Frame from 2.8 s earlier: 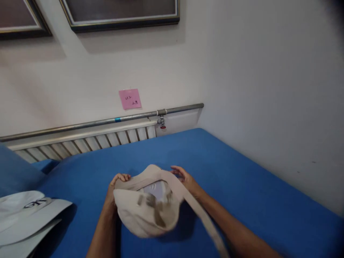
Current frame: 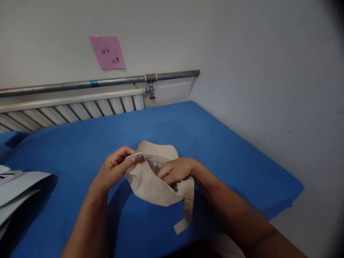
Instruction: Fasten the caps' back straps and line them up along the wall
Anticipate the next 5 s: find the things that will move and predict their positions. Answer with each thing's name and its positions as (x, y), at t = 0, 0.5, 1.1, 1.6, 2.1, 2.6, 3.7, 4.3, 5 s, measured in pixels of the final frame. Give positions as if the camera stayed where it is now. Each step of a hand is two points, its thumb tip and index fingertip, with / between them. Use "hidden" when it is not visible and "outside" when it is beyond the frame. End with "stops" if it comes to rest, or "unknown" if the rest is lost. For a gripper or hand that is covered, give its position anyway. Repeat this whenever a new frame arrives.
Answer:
beige baseball cap: (155, 176) (135, 162) (141, 164) (150, 168) (150, 173) stops
left hand: (137, 156)/(137, 157) (117, 142)/(115, 146) (127, 146)/(126, 149) (131, 149)/(131, 150) (133, 164)/(131, 163) (131, 166)/(129, 163) (131, 180)/(130, 169) (135, 174)/(134, 165) (132, 171)/(131, 166)
right hand: (163, 185)/(164, 188) (162, 179)/(147, 187) (160, 177)/(150, 184) (158, 141)/(161, 140) (146, 160)/(146, 158) (142, 164)/(143, 165) (140, 168)/(142, 169) (141, 169)/(141, 167) (146, 170)/(145, 164)

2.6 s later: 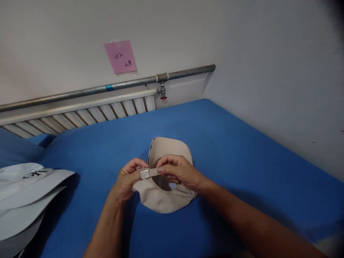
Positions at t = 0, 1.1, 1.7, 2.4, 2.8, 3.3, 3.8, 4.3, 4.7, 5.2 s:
left hand: (147, 170)/(144, 167) (147, 184)/(146, 173) (151, 178)/(150, 169) (148, 175)/(146, 169) (147, 179)/(148, 171) (149, 183)/(150, 174) (152, 181)/(151, 173) (131, 165)/(150, 166) (153, 183)/(155, 178) (157, 183)/(156, 186)
right hand: (158, 169)/(158, 169) (155, 172)/(158, 173) (157, 173)/(157, 171) (163, 175)/(160, 168) (160, 179)/(160, 173) (163, 185)/(160, 177) (157, 190)/(154, 175) (157, 185)/(155, 178) (160, 187)/(152, 183) (155, 194)/(163, 187)

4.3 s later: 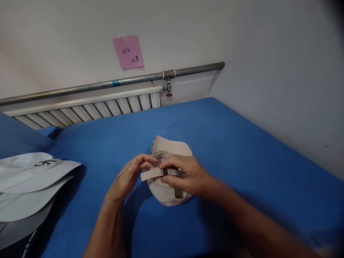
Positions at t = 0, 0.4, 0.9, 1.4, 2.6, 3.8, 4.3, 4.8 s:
left hand: (138, 158)/(156, 161) (159, 177)/(160, 173) (162, 177)/(161, 180) (161, 183)/(160, 187) (162, 186)/(161, 185) (163, 190)/(165, 185) (163, 182)/(165, 175) (160, 172)/(160, 165)
right hand: (162, 179)/(161, 172) (165, 181)/(157, 177) (161, 188)/(167, 182) (161, 191)/(169, 188) (176, 168)/(178, 172) (162, 180)/(162, 180) (167, 168)/(168, 163) (170, 170)/(169, 171)

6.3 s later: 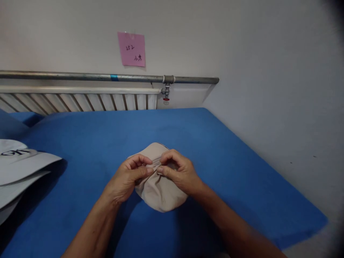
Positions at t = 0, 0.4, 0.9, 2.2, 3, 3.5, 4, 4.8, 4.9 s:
beige baseball cap: (159, 178) (160, 177) (159, 176) (159, 177) (164, 189) (164, 212) (175, 208) (179, 197) (178, 197)
left hand: (155, 168)/(149, 162) (153, 169)/(148, 165) (152, 168)/(144, 165) (150, 168)/(145, 165) (155, 183)/(148, 177) (152, 210)/(152, 201) (173, 208)/(170, 193) (171, 186)/(165, 187) (172, 184)/(165, 185)
right hand: (159, 168)/(163, 165) (162, 173)/(164, 167) (159, 171)/(163, 172) (157, 172)/(158, 169) (175, 182)/(168, 189) (182, 203)/(170, 198) (187, 194)/(177, 195) (194, 186)/(189, 186) (195, 186)/(189, 186)

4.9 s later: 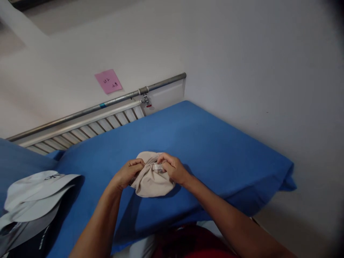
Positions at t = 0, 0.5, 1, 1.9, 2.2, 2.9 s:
beige baseball cap: (152, 174) (156, 178) (154, 184) (160, 206) (162, 202) (178, 226)
left hand: (147, 167)/(143, 169) (148, 179)/(150, 170) (139, 186)/(141, 189) (145, 220)/(150, 222) (163, 202)/(168, 202) outside/(195, 227)
right hand: (164, 164)/(158, 165) (166, 172)/(159, 174) (174, 174)/(170, 177) (187, 181)/(182, 177) (190, 183)/(185, 183) (186, 187)/(181, 181)

